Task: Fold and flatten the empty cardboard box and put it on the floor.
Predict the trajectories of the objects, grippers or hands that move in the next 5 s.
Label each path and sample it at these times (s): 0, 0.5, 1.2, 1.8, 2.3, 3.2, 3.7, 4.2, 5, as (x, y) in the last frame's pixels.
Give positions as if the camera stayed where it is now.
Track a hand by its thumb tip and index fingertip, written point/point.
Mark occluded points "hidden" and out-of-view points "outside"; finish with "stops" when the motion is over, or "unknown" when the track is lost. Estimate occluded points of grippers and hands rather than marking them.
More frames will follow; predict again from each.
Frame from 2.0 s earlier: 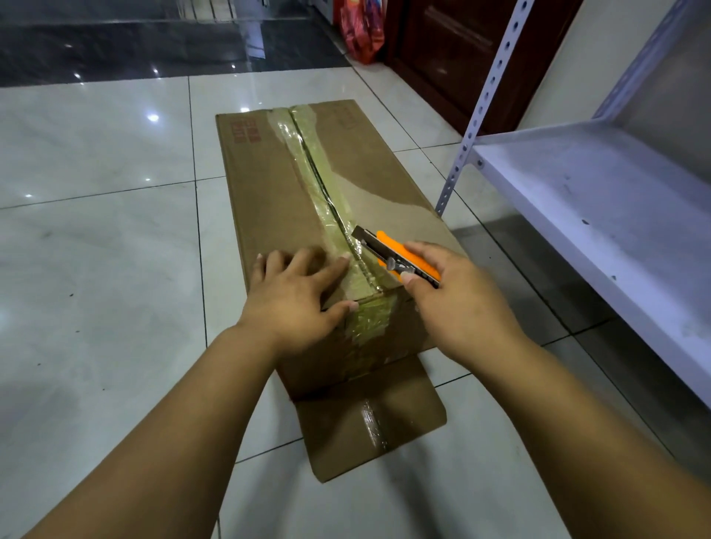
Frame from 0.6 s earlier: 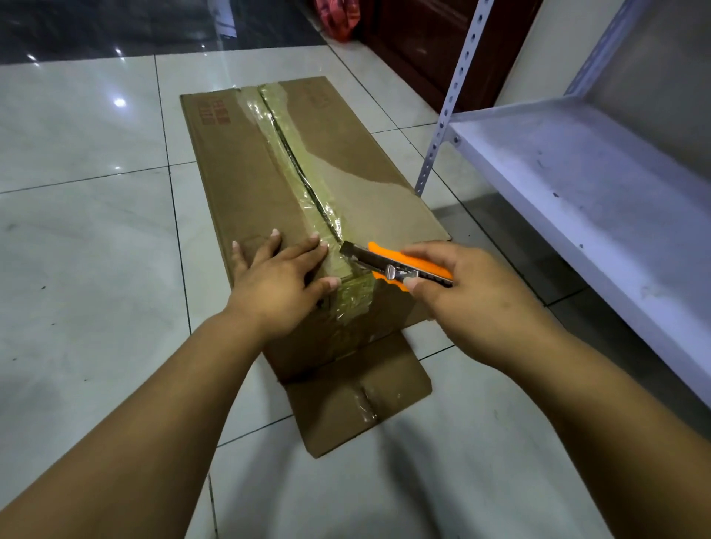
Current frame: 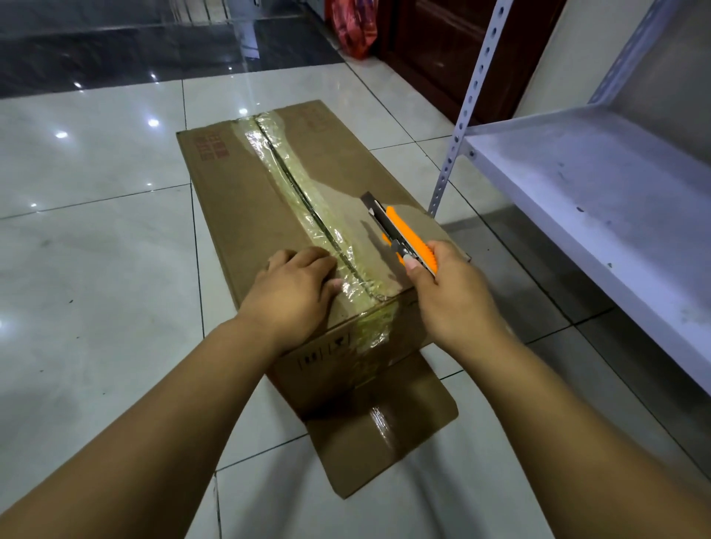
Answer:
brown cardboard box: (315, 231) (319, 224) (306, 231) (302, 238) (291, 227) (292, 229) (285, 230) stops
orange utility knife: (405, 241) (387, 230) (394, 240) (415, 235) (419, 267) (433, 275) (425, 274) (407, 272) (408, 275)
left hand: (341, 274)/(340, 253) (364, 275)/(350, 244) (372, 325)/(360, 261) (382, 319)/(364, 269) (379, 295)/(354, 244) (379, 297)/(352, 248) (351, 262)/(342, 258) (331, 242)/(342, 249) (344, 239)/(347, 243)
right hand: (405, 256)/(415, 243) (392, 238)/(397, 238) (397, 240)/(407, 237) (418, 241)/(418, 229) (423, 274)/(422, 271) (429, 266)/(429, 272) (409, 265)/(413, 271) (389, 269)/(400, 274) (385, 275)/(402, 287)

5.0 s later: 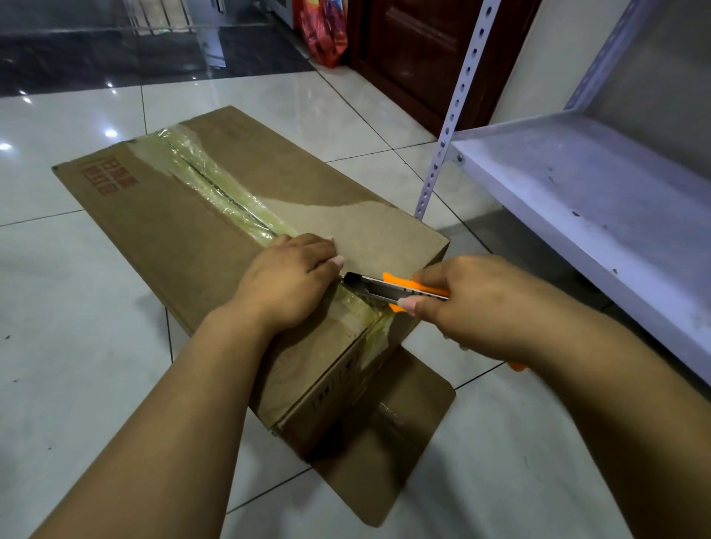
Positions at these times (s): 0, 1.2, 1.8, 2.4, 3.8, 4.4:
brown cardboard box: (267, 250) (274, 251) (273, 255) (275, 258) (274, 256) (223, 280)
orange utility knife: (420, 297) (446, 334) (454, 326) (455, 358) (411, 298) (390, 292)
left hand: (340, 257)/(341, 259) (358, 266)/(357, 263) (372, 268)/(374, 282) (372, 267)/(356, 300) (341, 292)/(346, 260) (341, 305)/(330, 244)
right hand: (395, 299)/(412, 310) (430, 329)/(423, 328) (436, 323)/(435, 310) (435, 336)/(440, 363) (397, 301)/(406, 281) (366, 316)/(390, 286)

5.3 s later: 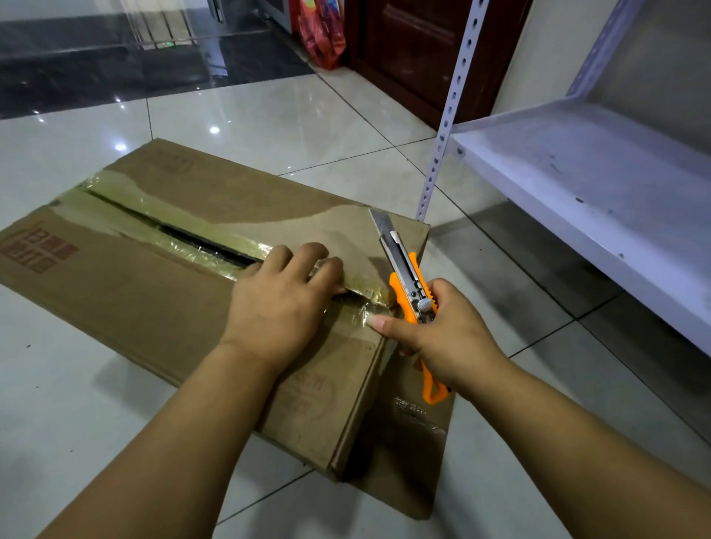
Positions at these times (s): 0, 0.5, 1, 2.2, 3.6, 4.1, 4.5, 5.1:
brown cardboard box: (228, 272) (240, 269) (248, 272) (243, 272) (238, 255) (237, 254) (228, 248) (189, 275)
orange utility knife: (413, 298) (446, 318) (454, 349) (445, 340) (363, 315) (368, 278) (338, 295) (266, 277)
left hand: (328, 283)/(322, 267) (338, 279)/(334, 267) (341, 278)/(339, 261) (336, 287)/(340, 265) (236, 314)/(246, 286) (284, 402)/(253, 297) (209, 370)/(202, 313) (164, 343)/(161, 325)
right hand: (368, 317)/(400, 300) (421, 345)/(448, 318) (435, 357)/(425, 304) (427, 350)/(438, 318) (341, 327)/(362, 283) (364, 285)/(367, 249) (329, 299)/(340, 288) (239, 290)/(264, 293)

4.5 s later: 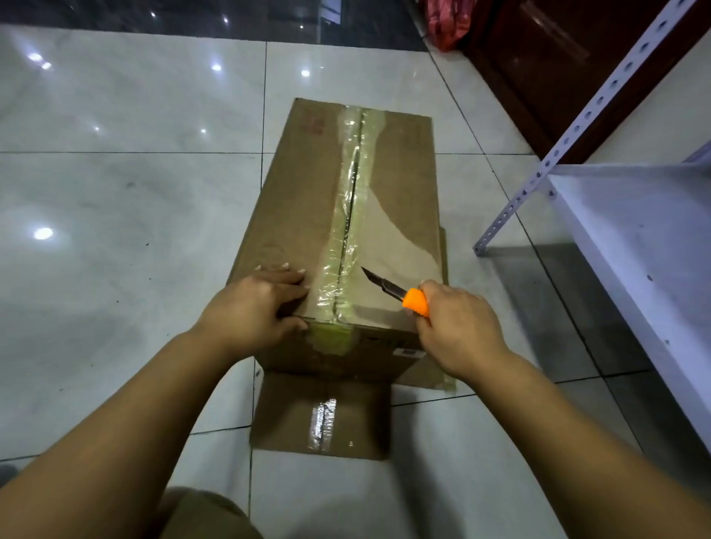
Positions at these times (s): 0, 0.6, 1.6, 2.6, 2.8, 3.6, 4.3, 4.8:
brown cardboard box: (344, 239) (315, 252) (295, 268) (337, 270) (342, 271) (343, 246) (357, 246) (364, 239)
orange utility knife: (414, 300) (368, 271) (261, 281) (373, 310) (377, 295) (422, 283) (440, 298) (452, 290)
left hand: (308, 323)/(310, 279) (292, 298)/(283, 280) (183, 299)/(202, 288) (270, 259)/(276, 251) (302, 270)/(303, 269) (311, 282)/(288, 240) (380, 309)/(381, 258) (392, 332)/(390, 275)
right hand: (408, 302)/(416, 294) (347, 275)/(360, 281) (243, 286)/(267, 291) (344, 311)/(373, 332) (348, 290)/(370, 319) (413, 289)/(427, 288) (429, 297)/(437, 268) (436, 291)/(442, 281)

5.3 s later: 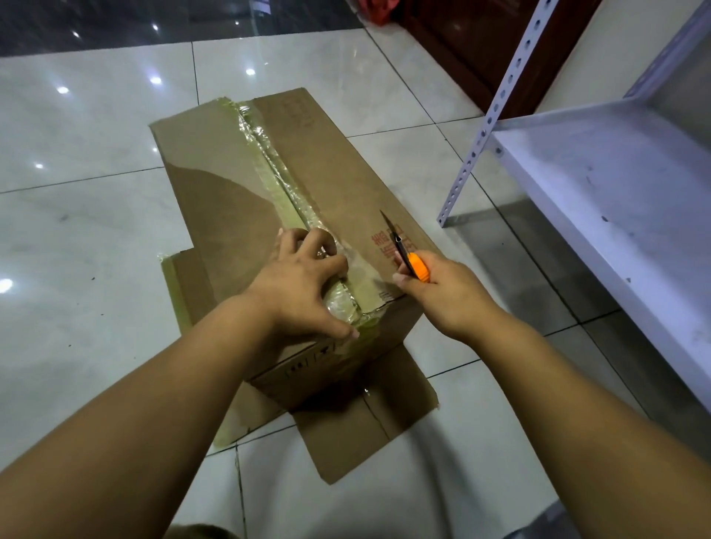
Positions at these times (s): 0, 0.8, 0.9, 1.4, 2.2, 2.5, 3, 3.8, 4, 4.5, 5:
brown cardboard box: (300, 239) (308, 261) (309, 263) (309, 270) (308, 267) (308, 268) (307, 268) (315, 269) (318, 271) (300, 288) (276, 280)
orange utility knife: (413, 263) (453, 320) (448, 331) (443, 346) (429, 331) (440, 353) (421, 377) (437, 305) (422, 282) (381, 288) (374, 292)
left hand: (360, 334)/(345, 281) (392, 325)/(373, 269) (389, 321)/(374, 271) (388, 294)/(370, 281) (372, 272)/(372, 276) (373, 271)/(372, 276) (375, 265)/(379, 265) (380, 302)/(382, 290) (358, 308)/(347, 311) (203, 333)/(227, 297) (257, 356)/(280, 331)
right hand: (393, 272)/(397, 271) (430, 321)/(450, 303) (428, 320)/(444, 310) (429, 318)/(426, 324) (424, 321)/(426, 323) (427, 326)/(430, 337) (408, 344)/(407, 353) (420, 302)/(427, 285) (414, 290)/(422, 266) (376, 299)/(382, 276) (363, 308)/(372, 280)

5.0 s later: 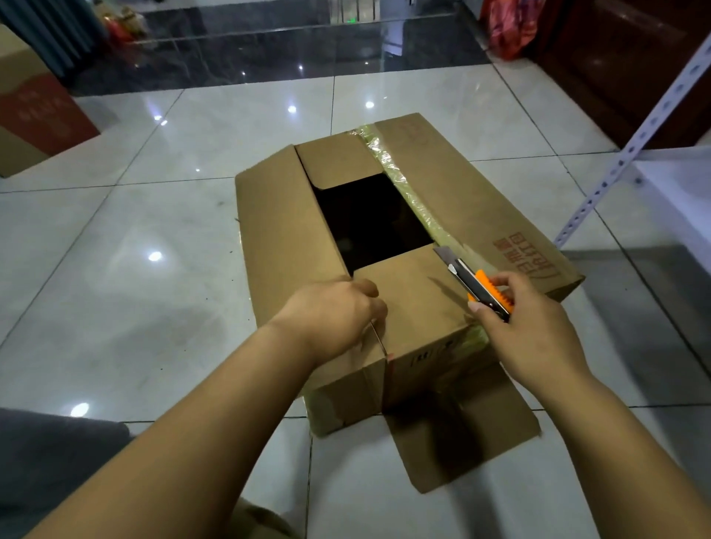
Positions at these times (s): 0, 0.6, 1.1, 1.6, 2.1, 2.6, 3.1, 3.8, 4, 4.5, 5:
orange utility knife: (482, 289) (480, 290) (498, 304) (557, 325) (548, 345) (536, 351) (534, 349) (546, 355) (580, 340) (548, 353) (561, 342)
left hand: (367, 321)/(388, 307) (377, 335)/(380, 319) (417, 304)/(421, 296) (475, 284)/(473, 290) (475, 279)/(484, 281) (488, 282)/(480, 271) (489, 284)/(487, 270) (488, 278)/(486, 259) (490, 278)/(488, 261) (467, 261)/(459, 263) (466, 261)/(463, 263)
right hand: (470, 301)/(482, 278) (468, 298)/(482, 275) (474, 319)/(500, 282) (521, 341)/(550, 314) (520, 352)/(534, 319) (525, 350)/(533, 313) (525, 345)/(532, 312) (541, 349)/(552, 313) (561, 342)/(575, 306) (527, 363)/(537, 336) (559, 308)/(542, 316)

